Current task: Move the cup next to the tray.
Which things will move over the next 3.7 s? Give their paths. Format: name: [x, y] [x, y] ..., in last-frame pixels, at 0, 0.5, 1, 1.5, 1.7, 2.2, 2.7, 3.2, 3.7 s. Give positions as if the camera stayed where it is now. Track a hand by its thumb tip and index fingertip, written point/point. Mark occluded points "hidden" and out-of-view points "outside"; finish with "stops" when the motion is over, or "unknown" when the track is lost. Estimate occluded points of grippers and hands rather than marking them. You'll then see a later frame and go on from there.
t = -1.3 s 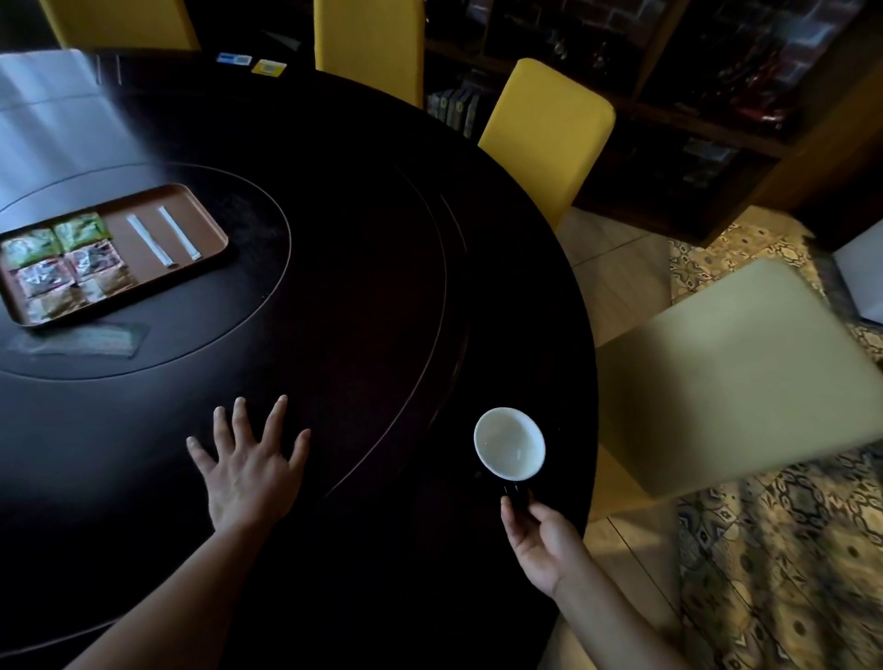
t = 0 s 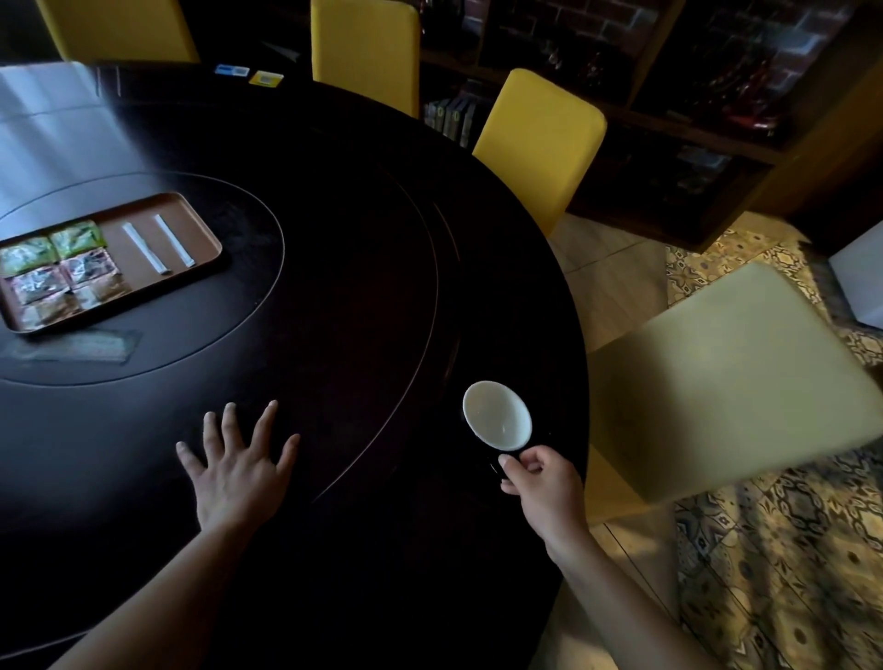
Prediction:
black cup with white interior: [495, 424] [406, 346] [311, 275] [263, 236] [259, 229] [249, 218] [234, 208] [226, 204] [223, 203]
left hand: [294, 438]/[269, 404] [251, 383]/[236, 369] [221, 335]/[200, 315] [200, 335]/[176, 320] [200, 333]/[174, 318] [198, 333]/[172, 318] [199, 335]/[176, 324] stops
right hand: [502, 455]/[512, 471] [420, 374]/[431, 385] [323, 288]/[336, 299] [276, 246]/[292, 253] [270, 239]/[285, 247] [260, 232]/[274, 236] [248, 223]/[258, 228] [237, 221]/[251, 225] [233, 220]/[247, 223]

